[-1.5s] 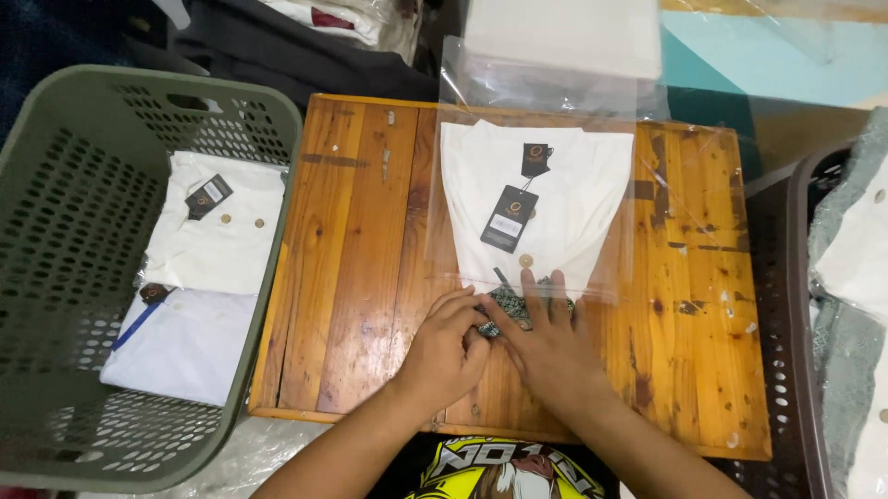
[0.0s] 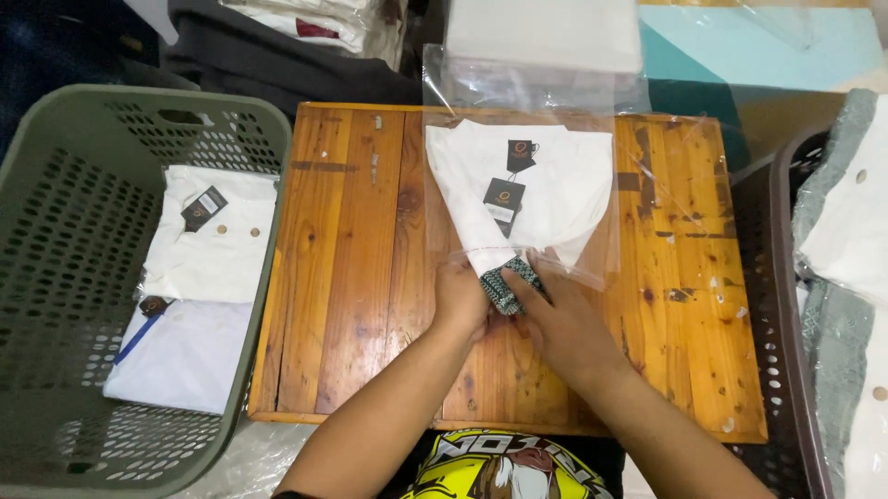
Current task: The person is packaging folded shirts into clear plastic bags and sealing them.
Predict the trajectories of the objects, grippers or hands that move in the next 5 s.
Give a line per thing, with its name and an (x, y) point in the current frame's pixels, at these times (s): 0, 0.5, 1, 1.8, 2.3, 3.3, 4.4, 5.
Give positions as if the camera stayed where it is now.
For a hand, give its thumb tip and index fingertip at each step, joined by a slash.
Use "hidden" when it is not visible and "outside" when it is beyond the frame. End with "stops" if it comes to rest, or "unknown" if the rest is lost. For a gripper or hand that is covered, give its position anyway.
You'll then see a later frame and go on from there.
folded white shirt with green patterned band: (519, 205) (514, 197) (513, 181) (512, 173) (513, 161) (508, 170) (508, 170) (507, 180)
clear plastic bag: (520, 166) (515, 166) (512, 164) (513, 173) (513, 172) (510, 175) (510, 184) (508, 194)
left hand: (495, 253)/(505, 258) (477, 253)/(492, 253) (472, 256)/(458, 246) (503, 264)/(514, 260) (504, 274)/(508, 269) (481, 247)/(485, 238) (488, 284)/(497, 273) (479, 244)/(449, 213)
right hand: (522, 310)/(501, 271) (536, 283)/(508, 261) (524, 264)/(500, 243) (516, 260)/(512, 228) (497, 268)/(508, 216) (510, 258)/(498, 219) (500, 254)/(493, 211) (472, 278)/(451, 235)

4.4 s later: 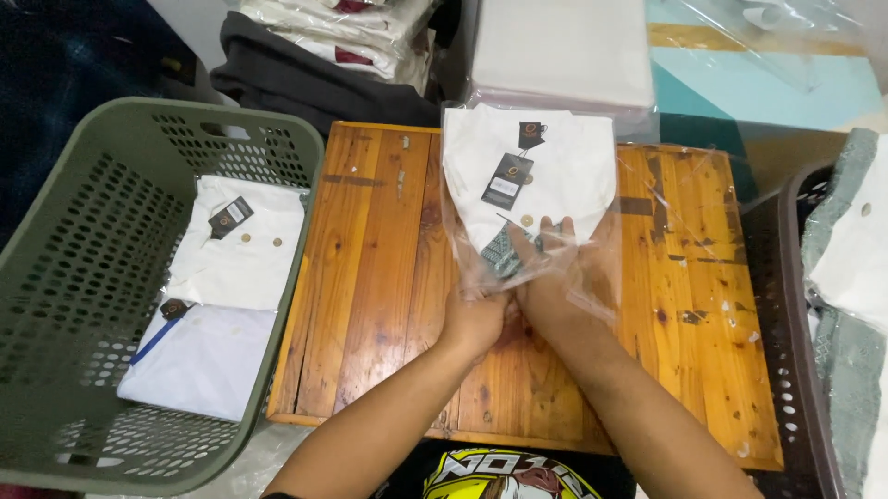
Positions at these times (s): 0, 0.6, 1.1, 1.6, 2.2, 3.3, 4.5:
clear plastic bag: (530, 202) (531, 210) (530, 207) (529, 208) (532, 207) (531, 206) (535, 221)
left hand: (505, 297)/(513, 287) (502, 254)/(473, 226) (470, 261)/(463, 257) (452, 264)/(435, 254) (479, 293)/(451, 260) (475, 283)/(446, 255) (480, 266)/(466, 226)
right hand: (516, 269)/(512, 228) (492, 289)/(472, 248) (483, 266)/(483, 234) (493, 294)/(527, 231) (491, 277)/(484, 242) (486, 281)/(488, 237) (572, 366)/(597, 312)

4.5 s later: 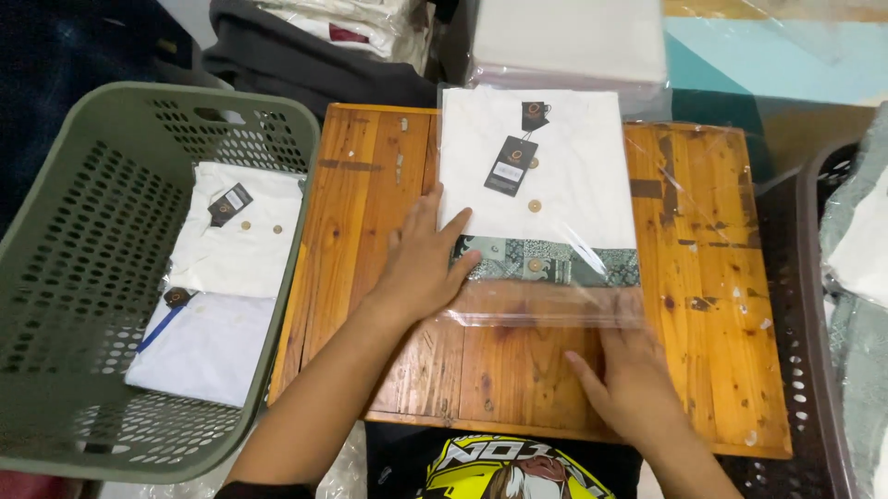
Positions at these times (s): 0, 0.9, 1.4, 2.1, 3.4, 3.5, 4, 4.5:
folded white shirt with green patterned band: (536, 186) (530, 213) (527, 238) (514, 244) stops
clear plastic bag: (537, 205) (538, 228) (543, 238) (535, 244) stops
left hand: (479, 252)/(466, 211) (477, 220)/(473, 185) (450, 267)/(428, 255) (498, 248)/(490, 201) (645, 152)/(648, 153) (644, 152)/(646, 154) (643, 148)/(649, 148) (635, 159)/(648, 145)
right hand: (575, 353)/(601, 298) (561, 268)/(608, 227) (597, 250)/(632, 201) (648, 225)/(666, 223) (667, 169)/(667, 146) (669, 170)/(668, 149) (649, 159)/(659, 159) (646, 162)/(656, 152)

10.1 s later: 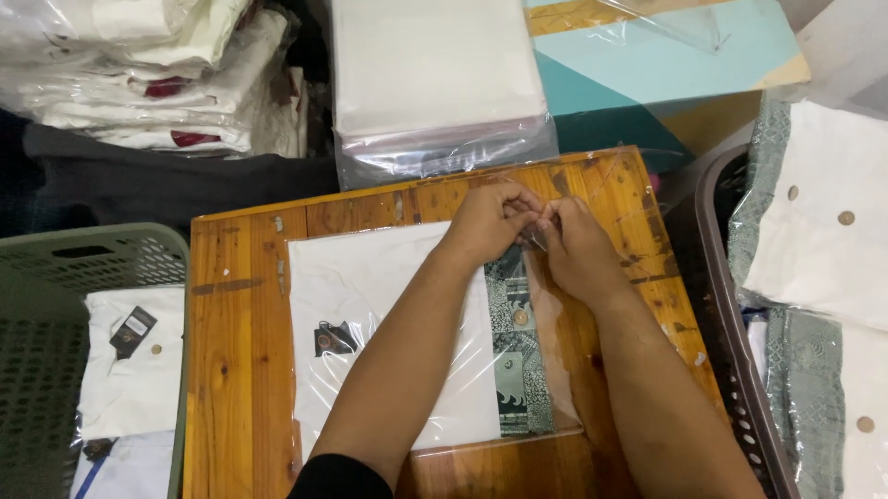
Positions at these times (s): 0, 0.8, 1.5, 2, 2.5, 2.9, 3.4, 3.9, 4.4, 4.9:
thin clear adhesive backing strip: hidden hidden hidden hidden hidden hidden (565, 244) (598, 238) (671, 138) hidden
left hand: (534, 217)/(543, 211) (533, 220)/(539, 211) (534, 218)/(544, 213) (528, 214)/(543, 211) (532, 223)/(540, 218) (533, 218)/(542, 216) (529, 211)/(539, 204) (556, 214)/(564, 204) (619, 274)/(617, 275) (485, 221)/(474, 218)
right hand: (544, 225)/(547, 223) (540, 224)/(543, 217) (547, 227)/(549, 219) (540, 229)/(543, 218) (537, 229)/(543, 223) (543, 231)/(546, 225) (597, 207)/(598, 207) (691, 182)/(689, 185) (728, 184)/(727, 184) (615, 217)/(623, 188)

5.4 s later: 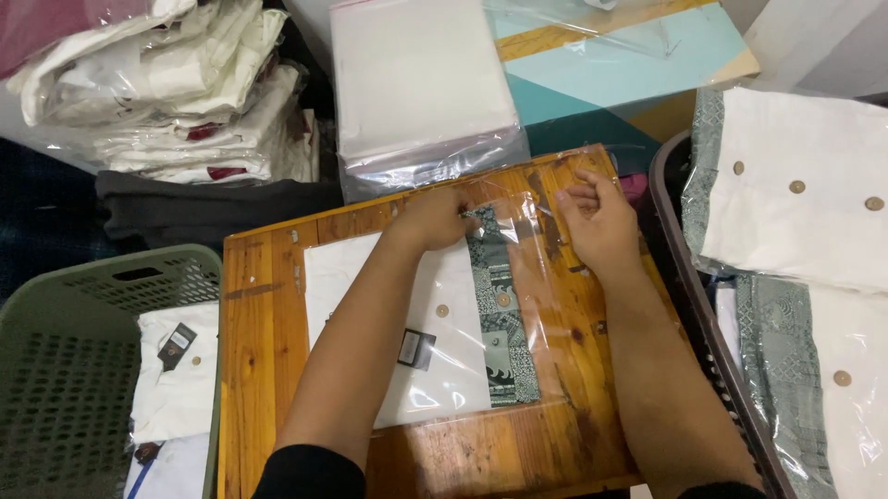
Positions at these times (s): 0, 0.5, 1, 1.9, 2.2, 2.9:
folded white shirt with green patterned band: (425, 319) (414, 302) (437, 258) (415, 299) (404, 316) (419, 303)
clear plastic bag: (444, 315) (429, 298) (446, 253) (409, 322) (397, 340) (413, 323)
left hand: (476, 224)/(471, 217) (435, 197)/(435, 182) (404, 330)/(394, 320) (342, 269)/(341, 248) (314, 275)/(327, 270) (354, 316)/(323, 273)
right hand: (559, 200)/(578, 176) (496, 285)/(501, 247) (474, 232)/(482, 203) (421, 424)/(380, 406) (436, 433)/(397, 416) (455, 440)/(423, 408)

